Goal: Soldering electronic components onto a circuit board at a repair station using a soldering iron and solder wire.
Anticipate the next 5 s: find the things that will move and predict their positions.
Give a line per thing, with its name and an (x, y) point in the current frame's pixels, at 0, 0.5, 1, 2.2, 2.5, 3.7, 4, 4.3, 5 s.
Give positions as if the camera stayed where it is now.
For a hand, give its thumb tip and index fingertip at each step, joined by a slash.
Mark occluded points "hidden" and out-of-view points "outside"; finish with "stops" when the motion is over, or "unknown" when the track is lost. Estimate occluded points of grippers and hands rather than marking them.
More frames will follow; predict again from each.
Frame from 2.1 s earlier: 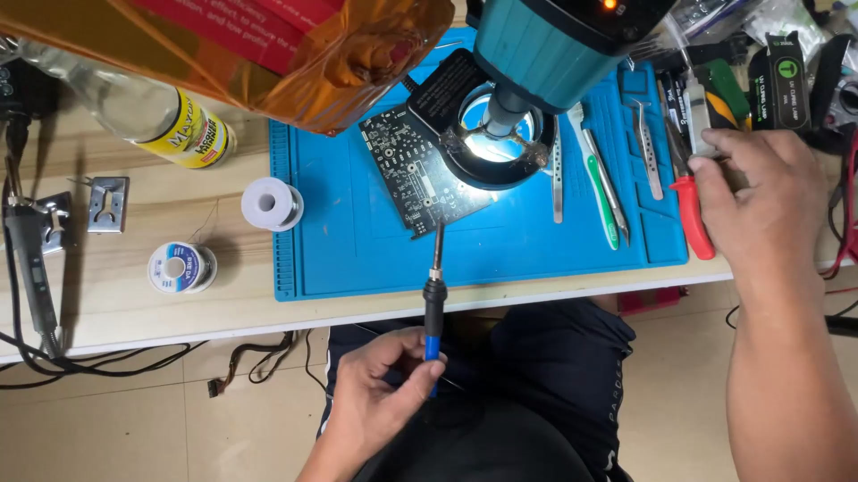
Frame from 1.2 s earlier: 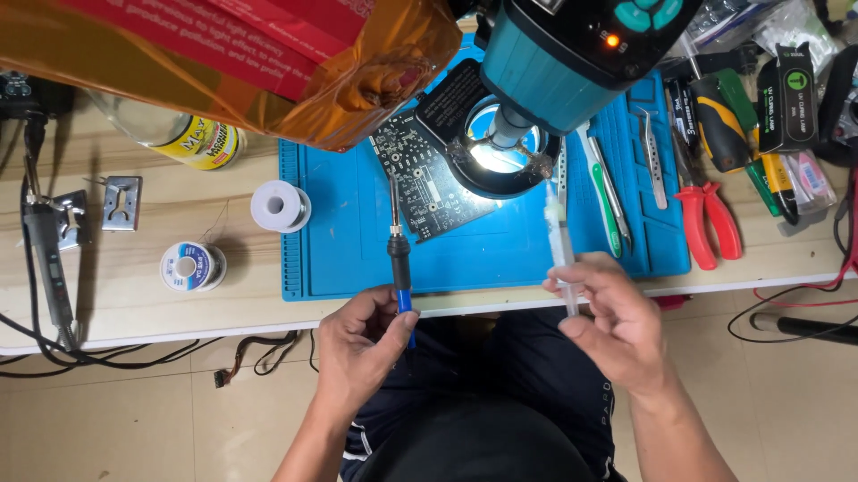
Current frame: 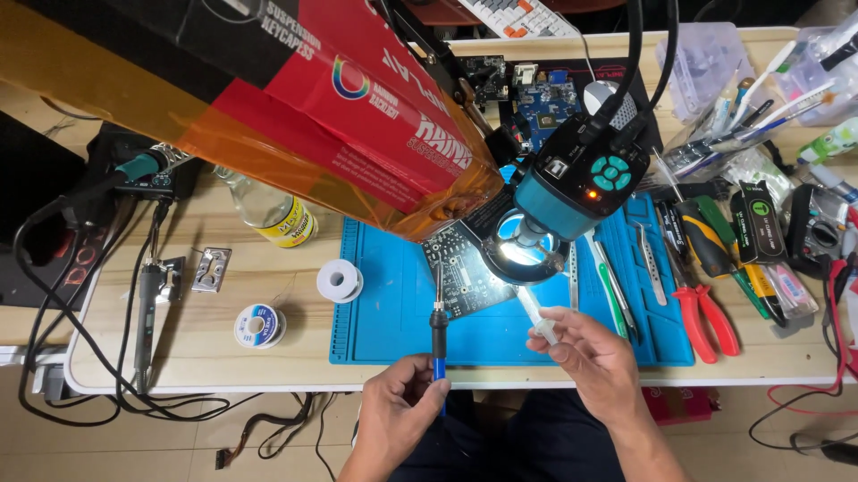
blue-handled soldering iron: (438, 337) (439, 337) (439, 338) (519, 418) (570, 420) (590, 444) (596, 435) (589, 451) (600, 462)
clear flux syringe: (534, 313) (533, 311) (537, 312) (651, 235) stops
left hand: (444, 380)/(445, 369) (444, 382)/(444, 372) (444, 382)/(446, 372) (523, 481)/(515, 461) outside/(560, 465) (363, 266)/(356, 255) (380, 293)/(381, 298) (538, 459)/(544, 463) (534, 455)/(536, 467)
right hand: (556, 349)/(545, 314) (554, 352)/(545, 315) (557, 352)/(549, 313) (671, 305)/(683, 294) (562, 471)/(567, 447) (557, 464)/(564, 449) outside/(564, 453) (551, 475)/(559, 459) (555, 474)/(583, 471)

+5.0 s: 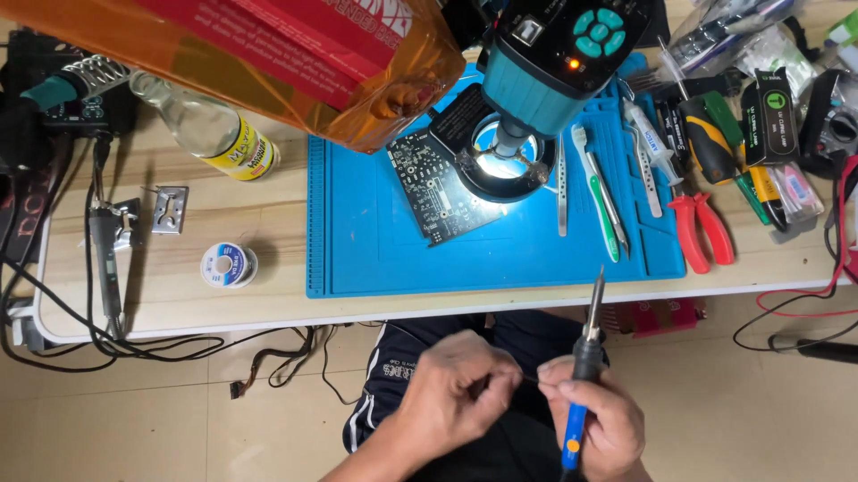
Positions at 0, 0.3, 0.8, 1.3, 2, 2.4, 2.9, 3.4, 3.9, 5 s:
blue-handled soldering iron: (583, 375) (609, 303) (589, 230) (580, 232) (580, 236) (574, 234) stops
left hand: (514, 372)/(516, 384) (469, 230)/(460, 230) (454, 188)/(443, 210) (453, 181)/(447, 205) (472, 185)/(450, 205) (474, 184)/(451, 202) (474, 184)/(451, 202) stops
right hand: (538, 388)/(565, 384) (595, 320)/(605, 274) (571, 218)/(570, 200) (560, 222)/(562, 207) (556, 229)/(553, 215) stops

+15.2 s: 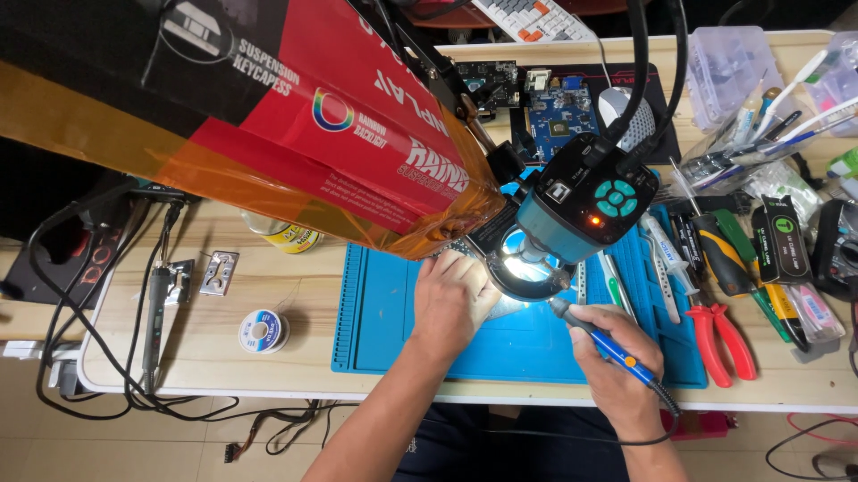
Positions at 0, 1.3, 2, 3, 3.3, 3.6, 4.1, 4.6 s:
blue-handled soldering iron: (594, 333) (602, 339) (603, 344) (605, 352) (605, 351) (604, 350) (605, 350) (615, 376)
plain white solder wire spool: hidden (354, 299) (335, 303) stops
left hand: (485, 269)/(473, 296) (368, 276)/(370, 280) (405, 294)/(397, 317) (412, 332)/(426, 306) (401, 333)/(415, 308) (403, 312)/(403, 332) (400, 306)/(401, 311) (474, 356)/(476, 361)
right hand: (575, 330)/(571, 315) (584, 331)/(585, 319) (582, 336)/(584, 320) (585, 344)/(588, 327) (585, 344)/(588, 327) (584, 345)/(589, 326) (584, 348)/(590, 328) (600, 391)/(610, 352)

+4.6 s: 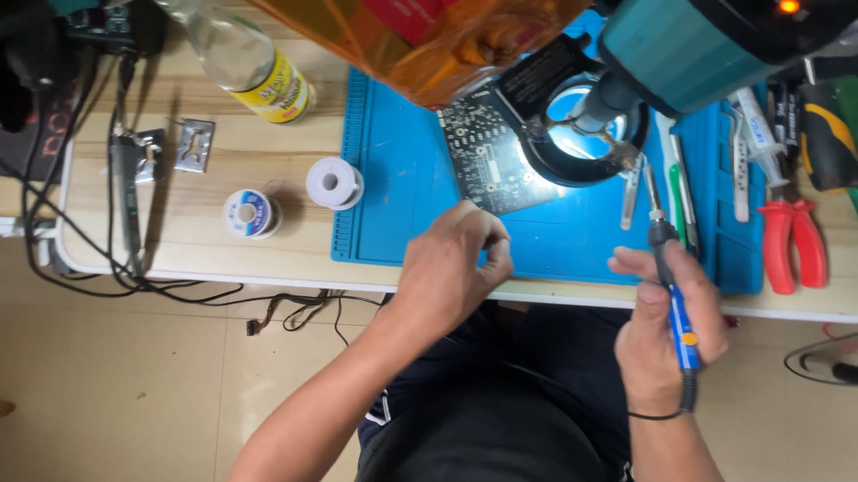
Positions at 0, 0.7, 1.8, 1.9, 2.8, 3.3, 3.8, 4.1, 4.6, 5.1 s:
blue-handled soldering iron: (669, 274) (656, 274) (653, 265) (651, 263) (642, 260) (629, 255) (683, 240) (668, 238) (665, 228) (700, 220)
short thin piece of solder wire: hidden (601, 268) (591, 262) (590, 260) (588, 260) (580, 256) hidden hidden hidden hidden
left hand: (493, 248)/(496, 252) (589, 271)/(577, 276) (580, 262)/(572, 267) (581, 263)/(571, 267) (579, 261)/(575, 270) (572, 257)/(568, 268) (514, 154)/(513, 165) (513, 160)/(514, 155) (542, 161)/(526, 138) (536, 179)/(525, 178)
right hand: (648, 291)/(666, 248) (601, 264)/(632, 260) (600, 261)/(629, 257) (597, 261)/(627, 257) (597, 260)/(623, 255) (582, 257)/(606, 248) (675, 246)/(671, 208) (653, 236)/(653, 205) (649, 232)/(646, 203) (678, 242)/(685, 194)

